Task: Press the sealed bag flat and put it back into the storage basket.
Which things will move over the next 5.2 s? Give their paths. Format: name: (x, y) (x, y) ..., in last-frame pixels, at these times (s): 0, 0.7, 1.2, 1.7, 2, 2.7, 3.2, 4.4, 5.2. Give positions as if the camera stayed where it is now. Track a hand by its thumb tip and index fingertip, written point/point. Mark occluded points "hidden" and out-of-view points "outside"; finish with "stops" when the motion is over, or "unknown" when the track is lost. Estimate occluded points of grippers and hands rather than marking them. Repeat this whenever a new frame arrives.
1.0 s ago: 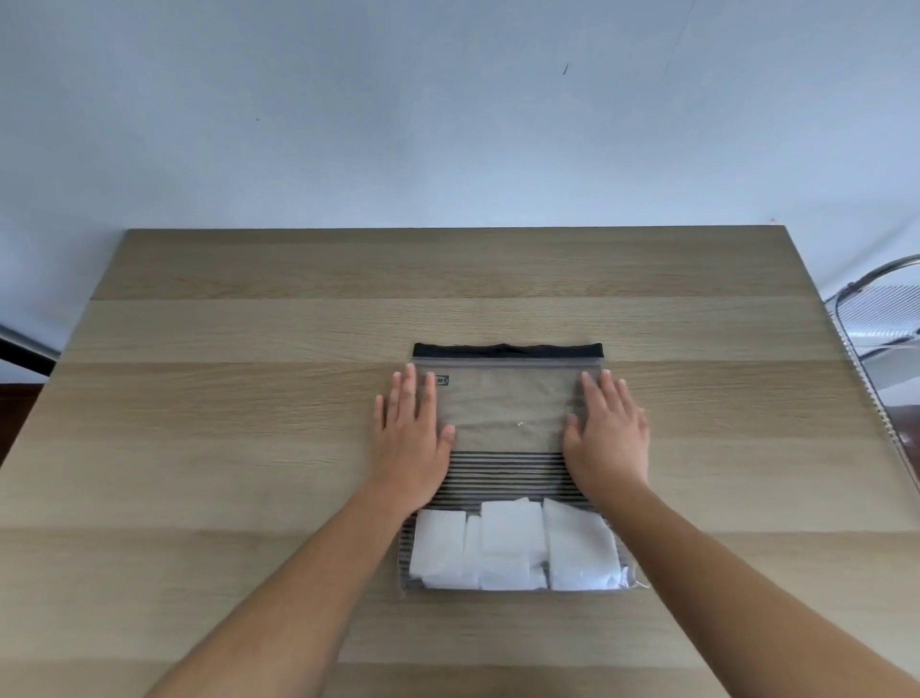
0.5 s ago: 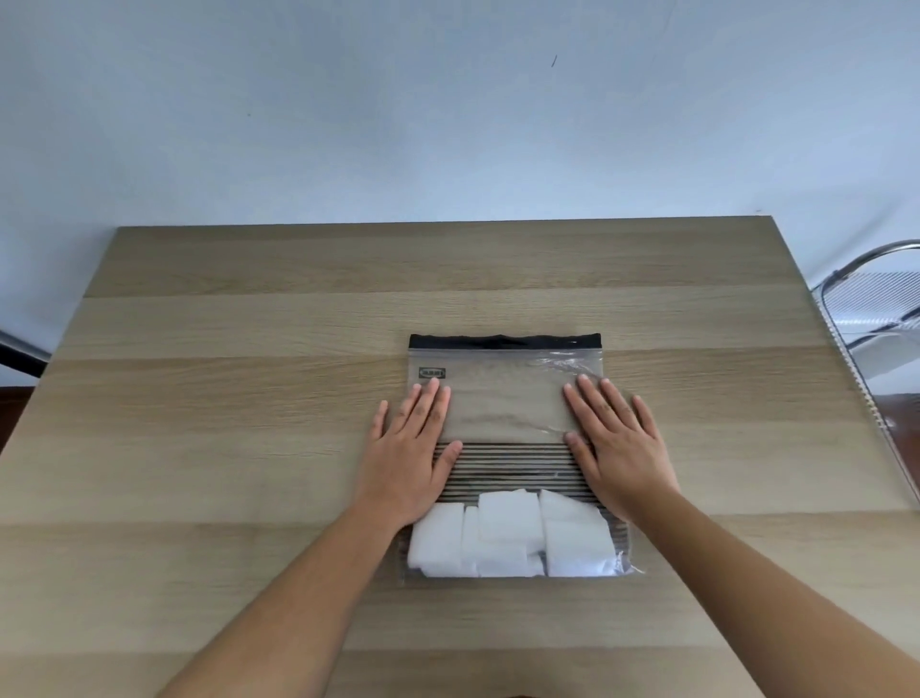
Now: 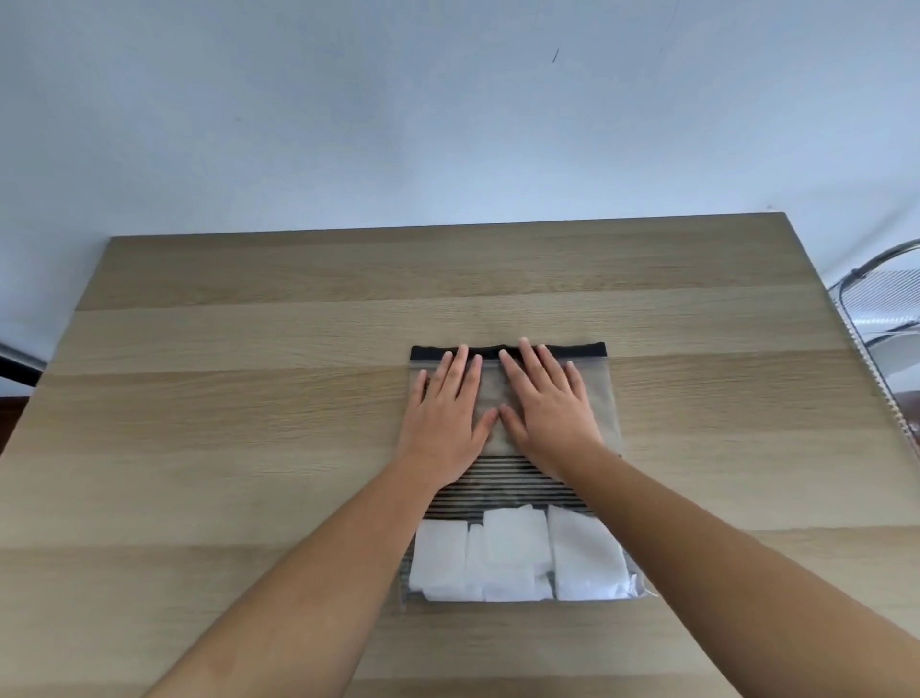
striped zip bag with white pads: (512, 469) (513, 467) (513, 472) (514, 475) (513, 476) (504, 497) (544, 480) (897, 424) outside
left hand: (496, 404)/(475, 349) (461, 408)/(430, 352) (469, 427)/(440, 369) (466, 459)/(437, 396) (421, 455)/(391, 444) (431, 483)/(419, 448) (473, 478)/(448, 412) (798, 427)/(769, 307) outside
right hand: (501, 397)/(505, 345) (552, 402)/(564, 352) (547, 418)/(571, 361) (573, 442)/(580, 388) (608, 454)/(636, 422) (589, 518)/(566, 476) (619, 487)/(596, 415) outside outside

